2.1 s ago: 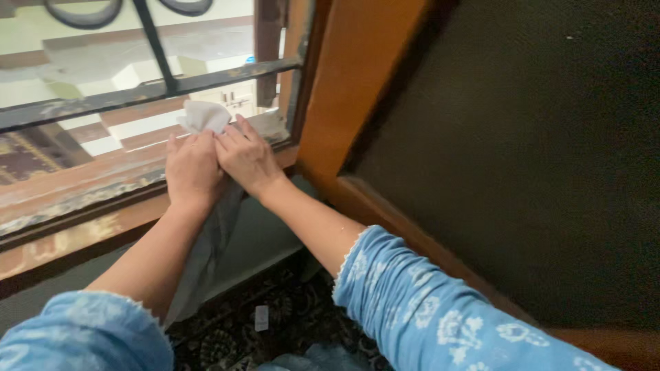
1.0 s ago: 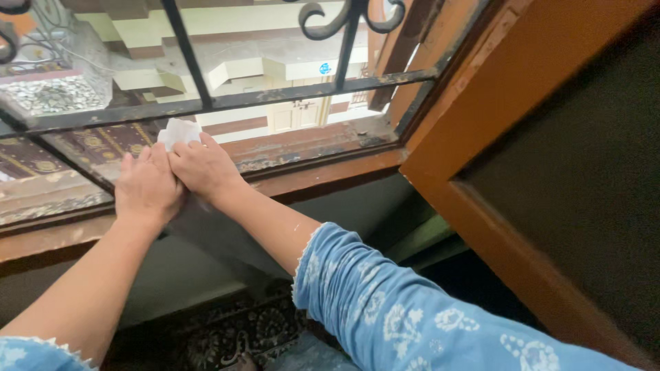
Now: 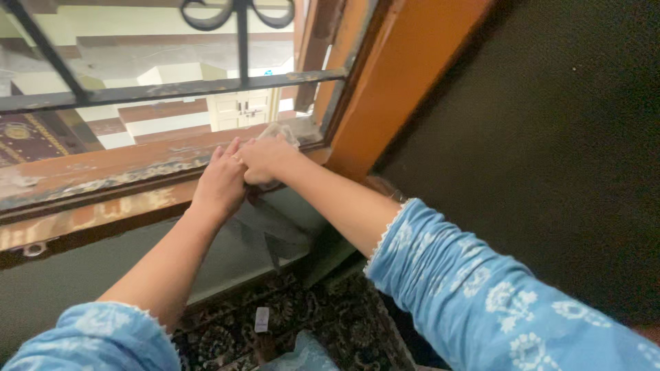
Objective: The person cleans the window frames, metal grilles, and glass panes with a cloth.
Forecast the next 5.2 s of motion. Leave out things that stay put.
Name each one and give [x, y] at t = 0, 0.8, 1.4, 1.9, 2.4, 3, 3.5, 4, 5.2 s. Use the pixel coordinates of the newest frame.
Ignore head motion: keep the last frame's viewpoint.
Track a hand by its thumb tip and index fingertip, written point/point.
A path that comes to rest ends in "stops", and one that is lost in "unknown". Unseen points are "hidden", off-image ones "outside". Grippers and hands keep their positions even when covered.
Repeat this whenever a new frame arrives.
grey-white cleaning cloth: [263, 206] [179, 162] [300, 187] [292, 209] [218, 157] [6, 209] [185, 147] [315, 228] [110, 175]
left hand: [240, 177]/[247, 166] [148, 221]/[146, 187] [283, 120]/[282, 109] [286, 138]/[299, 128] [180, 192]/[178, 171] [42, 255]/[38, 226] [213, 199]/[208, 183] [295, 236]/[294, 228] outside
right hand: [253, 175]/[250, 169] [160, 218]/[165, 208] [286, 122]/[282, 120] [276, 142]/[292, 116] [158, 200]/[179, 186] outside [154, 215]/[173, 201] [290, 235]/[292, 226] outside

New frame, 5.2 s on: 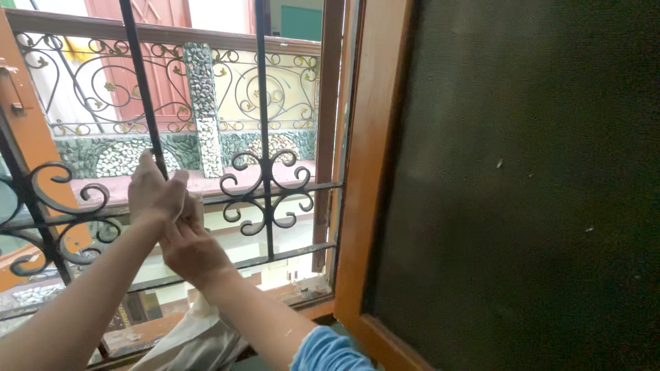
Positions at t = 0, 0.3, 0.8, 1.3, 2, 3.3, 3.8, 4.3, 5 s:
grey-white cleaning cloth: [201, 319] [191, 283] [208, 289] [205, 289] [174, 284] [175, 370] [194, 354] [268, 308] [248, 330]
left hand: [178, 165]/[147, 155] [133, 152]/[162, 175] [158, 172]/[154, 182] [166, 177]/[158, 177] [103, 179]/[96, 155] [97, 282]/[66, 268] [151, 311]/[121, 293] [202, 243]/[183, 238] [183, 235]/[183, 251]
right hand: [170, 234]/[166, 210] [161, 193]/[153, 192] [179, 209]/[184, 204] [189, 201]/[181, 188] [123, 187]/[110, 169] [155, 280]/[151, 276] [191, 283]/[180, 271] [221, 259]/[221, 257] [195, 269]/[194, 255]

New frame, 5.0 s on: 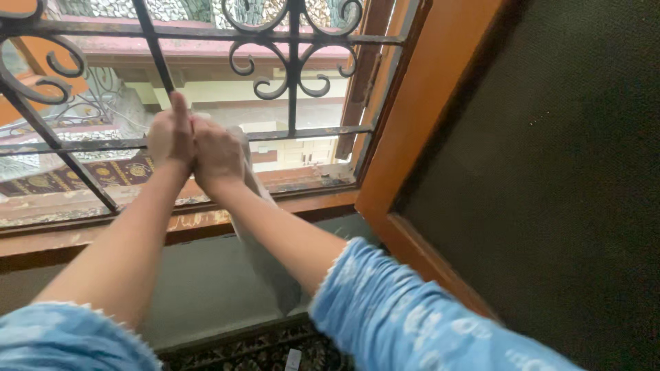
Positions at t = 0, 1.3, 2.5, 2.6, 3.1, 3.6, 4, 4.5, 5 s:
grey-white cleaning cloth: [258, 216] [300, 205] [334, 215] [341, 214] [334, 213] [318, 219] [316, 217] [343, 173] [331, 190]
left hand: [180, 96]/[187, 119] [243, 93]/[253, 103] [292, 97]/[292, 119] [291, 95]/[292, 121] [273, 83]/[286, 100] [290, 97]/[296, 93] [263, 90]/[297, 114] [258, 88]/[294, 127] [258, 91]/[292, 131]
right hand: [199, 142]/[196, 125] [259, 92]/[250, 105] [324, 143]/[321, 138] [349, 152]/[347, 141] [329, 126]/[320, 118] [290, 117]/[291, 69] [288, 107]/[297, 95] [323, 50]/[355, 3] [324, 101]/[319, 74]

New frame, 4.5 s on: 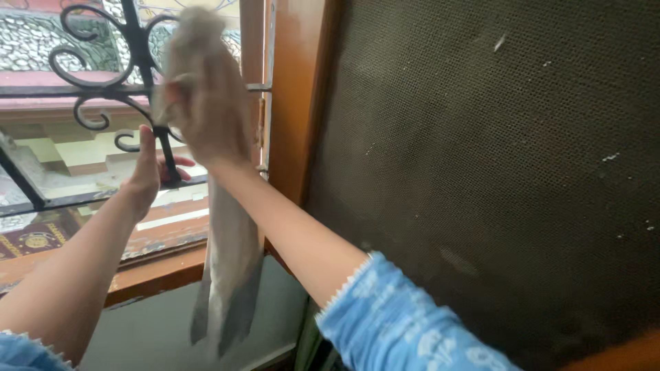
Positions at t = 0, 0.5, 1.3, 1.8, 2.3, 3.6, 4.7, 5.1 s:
grey-white cleaning cloth: [229, 211] [226, 229] [231, 231] [187, 208] [186, 220] [190, 167] [209, 197] [228, 192]
left hand: [136, 135]/[189, 169] [136, 138]/[187, 173] [130, 137]/[179, 176] [123, 155]/[133, 166] [120, 5]/outside outside/[90, 8] [113, 14]/[103, 24] [104, 17]/[97, 20]
right hand: [188, 98]/[212, 57] [206, 143]/[196, 119] [224, 138]/[207, 118] [122, 110]/[141, 55] [140, 88]/[128, 74] [138, 9]/[140, 23] [198, 76]/[189, 54] [220, 58]/[213, 28]

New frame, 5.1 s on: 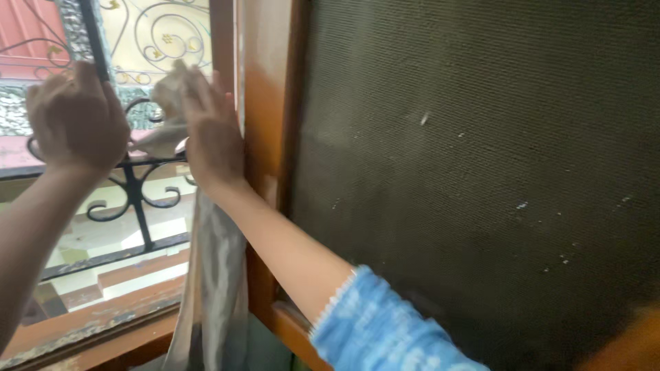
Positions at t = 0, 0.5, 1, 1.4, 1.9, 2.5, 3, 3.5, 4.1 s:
grey-white cleaning cloth: [214, 237] [220, 270] [86, 234] [68, 264] [81, 267] [101, 261] [116, 256] [110, 278] [119, 285]
left hand: [100, 94]/[94, 97] [112, 94]/[103, 96] outside [21, 117]/[31, 136] [36, 124]/[27, 122] [41, 178]/[7, 120] [81, 199]/[56, 198] [75, 224]/[44, 158] [72, 196]/[52, 185]
right hand: [203, 120]/[197, 97] [199, 191]/[199, 177] outside outside/[13, 150] [47, 173]/[35, 152] [43, 163]/[19, 112] [34, 164]/[50, 149] [100, 188]/[77, 172] [83, 173]/[79, 154]

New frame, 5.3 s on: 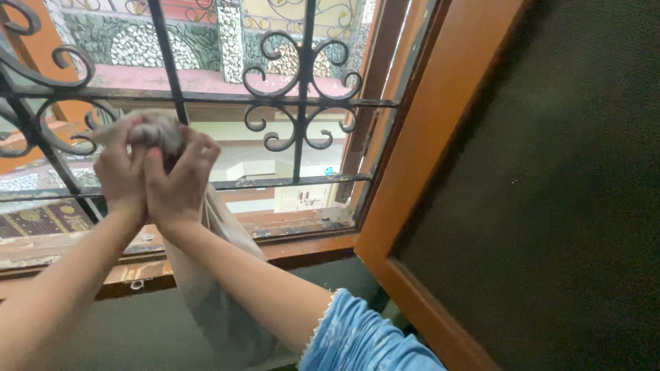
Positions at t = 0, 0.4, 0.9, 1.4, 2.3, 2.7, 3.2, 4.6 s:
grey-white cleaning cloth: [201, 237] [196, 249] [202, 252] [207, 265] [265, 284] [158, 269] [179, 245] [240, 266]
left hand: [146, 138]/[140, 125] [202, 95]/[201, 110] [211, 148]/[195, 148] [193, 166]/[167, 152] [275, 224]/[277, 208] [97, 225]/[64, 216] [171, 237]/[159, 223] [236, 231]/[217, 213]
right hand: [154, 153]/[182, 127] [201, 116]/[221, 115] [210, 172]/[215, 169] [197, 191]/[195, 165] [297, 232]/[297, 222] [187, 262]/[174, 214] [174, 276]/[179, 237] [242, 232]/[236, 222]

